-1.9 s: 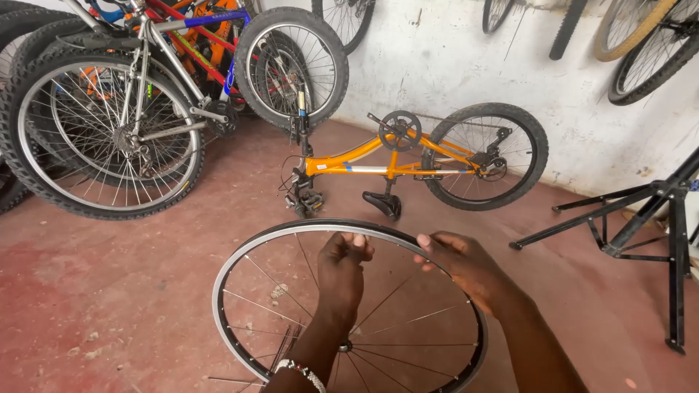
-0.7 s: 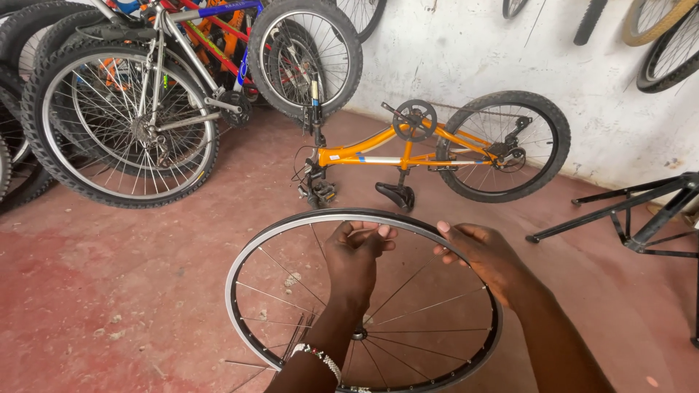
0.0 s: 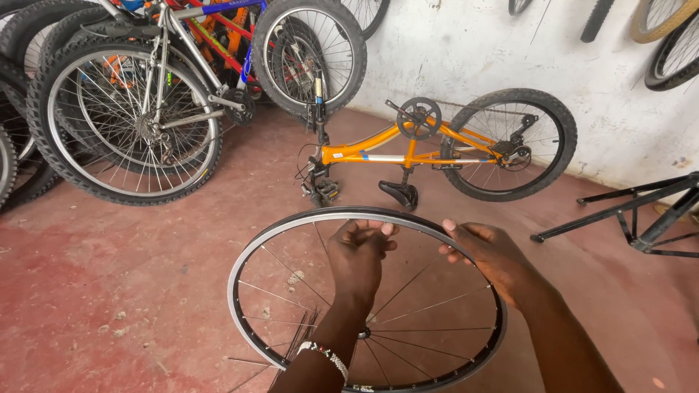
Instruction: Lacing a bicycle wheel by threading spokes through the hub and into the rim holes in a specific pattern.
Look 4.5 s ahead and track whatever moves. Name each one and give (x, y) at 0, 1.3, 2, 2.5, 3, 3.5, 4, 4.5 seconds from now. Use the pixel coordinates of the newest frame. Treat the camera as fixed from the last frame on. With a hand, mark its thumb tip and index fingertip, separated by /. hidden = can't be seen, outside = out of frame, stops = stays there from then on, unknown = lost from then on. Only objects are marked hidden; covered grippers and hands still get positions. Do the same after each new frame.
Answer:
tireless bicycle wheel with black and silver rim: (366, 309) (361, 310) (363, 311) (358, 298) (390, 314) stops
left hand: (389, 228)/(384, 227) (386, 234)/(392, 235) (387, 230)/(386, 231) (365, 212)/(361, 213) (383, 245)/(373, 245) (412, 243)/(406, 237) (405, 241)/(411, 241) (409, 241)/(405, 244)
right hand: (447, 224)/(441, 242) (446, 224)/(441, 247) (446, 220)/(441, 244) (458, 219)/(450, 257) (450, 214)/(455, 255) (441, 215)/(443, 254) stops

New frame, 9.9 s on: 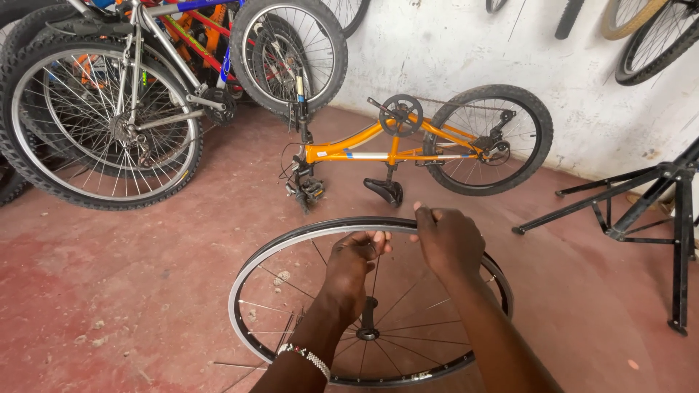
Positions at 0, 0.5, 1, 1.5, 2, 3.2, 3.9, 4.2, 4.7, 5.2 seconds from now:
tireless bicycle wheel with black and silver rim: (370, 310) (358, 305) (350, 306) (376, 316) (375, 315) (379, 314) stops
left hand: (382, 235)/(391, 236) (353, 232)/(341, 240) (399, 237)/(391, 229) (393, 240)/(398, 242) (391, 241)/(390, 237) (388, 236)/(401, 240) (393, 242)/(387, 242) (387, 240)/(393, 238) (390, 240)/(395, 236) (395, 241)/(390, 239)
right hand: (421, 211)/(419, 240) (429, 216)/(421, 246) (405, 214)/(408, 228) (402, 220)/(414, 237) (396, 215)/(423, 249) (399, 215)/(419, 248) stops

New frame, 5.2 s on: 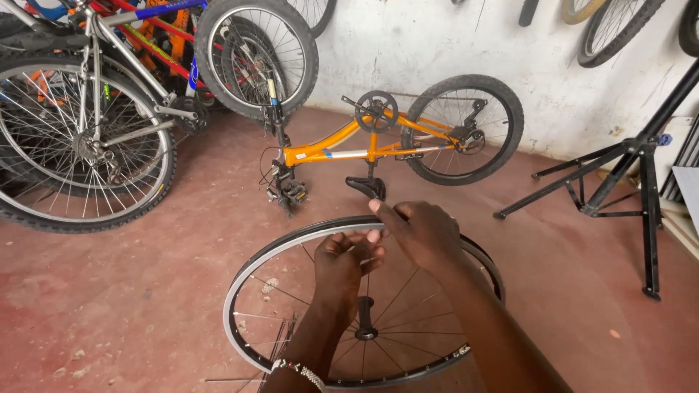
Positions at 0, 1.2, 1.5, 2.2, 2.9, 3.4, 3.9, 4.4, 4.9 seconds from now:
tireless bicycle wheel with black and silver rim: (365, 310) (360, 309) (360, 309) (357, 309) (325, 309) (362, 310) stops
left hand: (372, 236)/(367, 235) (363, 235)/(376, 233) (368, 237)/(367, 232) (358, 237)/(361, 235) (381, 242)/(381, 236) (374, 237)/(379, 233) (374, 238)/(374, 236) (376, 239)/(371, 236) (369, 238)/(370, 233)
right hand: (376, 208)/(394, 240) (372, 206)/(394, 241) (371, 205)/(393, 240) (380, 201)/(385, 220) (395, 210)/(408, 237) (385, 209)/(396, 231) (379, 212)/(389, 232) (378, 209)/(397, 233) (376, 208)/(392, 230)

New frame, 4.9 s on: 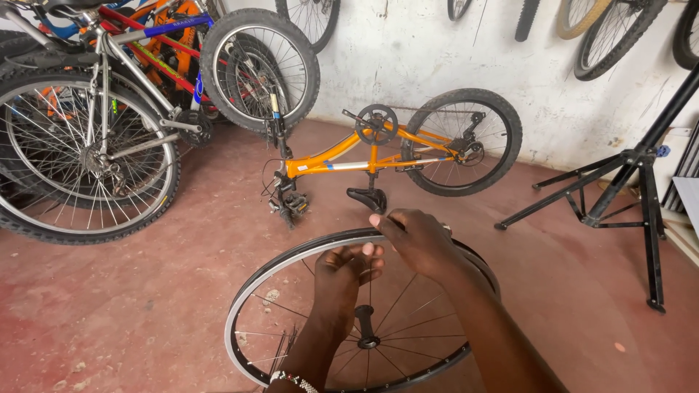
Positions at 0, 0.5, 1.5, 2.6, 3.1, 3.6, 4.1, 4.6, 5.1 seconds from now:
tireless bicycle wheel with black and silver rim: (364, 319) (357, 319) (350, 318) (345, 323) (346, 322) (335, 319) (328, 315) (319, 322) (316, 322)
left hand: (369, 251)/(370, 246) (352, 246)/(357, 245) (369, 252)/(361, 247) (360, 243)/(352, 239) (356, 244)/(361, 241) (331, 237)/(343, 243) (377, 256)/(372, 246) (363, 245)/(376, 248) (368, 243)/(362, 244)
right hand: (376, 221)/(393, 243) (390, 205)/(385, 212) (384, 231)/(380, 226) (367, 235)/(367, 232) (360, 240)/(360, 235) (414, 222)/(410, 245) (397, 223)/(399, 247) (384, 226)/(382, 248) (379, 228)/(381, 248)

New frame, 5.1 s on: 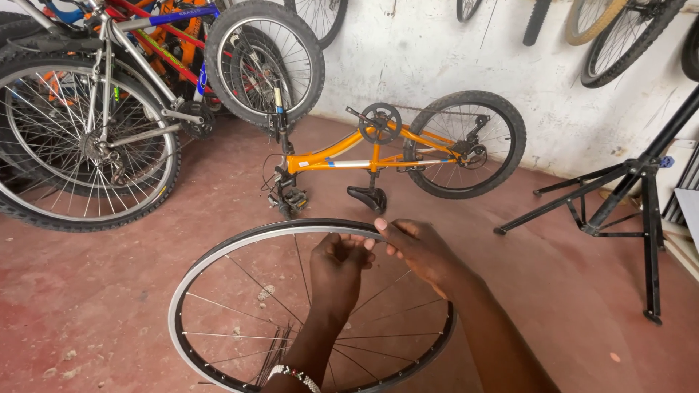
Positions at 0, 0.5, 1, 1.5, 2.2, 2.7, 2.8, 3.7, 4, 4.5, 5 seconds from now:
tireless bicycle wheel with black and silver rim: (315, 319) (316, 321) (317, 321) (326, 316) (338, 323) (341, 325) (340, 325) (341, 322) (328, 319) (321, 320) (318, 323)
left hand: (369, 242)/(364, 243) (369, 247)/(365, 248) (371, 243)/(370, 246) (356, 231)/(353, 231) (345, 261)/(305, 253) (375, 239)/(366, 240) (371, 238)/(364, 239) (363, 238)/(364, 236) (337, 235)/(342, 236) (377, 255)/(369, 245) (376, 250)/(374, 249)
right hand: (382, 227)/(383, 248) (382, 228)/(386, 251) (385, 227)/(390, 251) (415, 230)/(409, 238) (395, 236)/(388, 226) (379, 229)/(375, 222) (377, 228)/(372, 221) (375, 226)/(369, 217) (393, 226)/(387, 222) (391, 230)/(389, 248) (388, 231)/(382, 251)

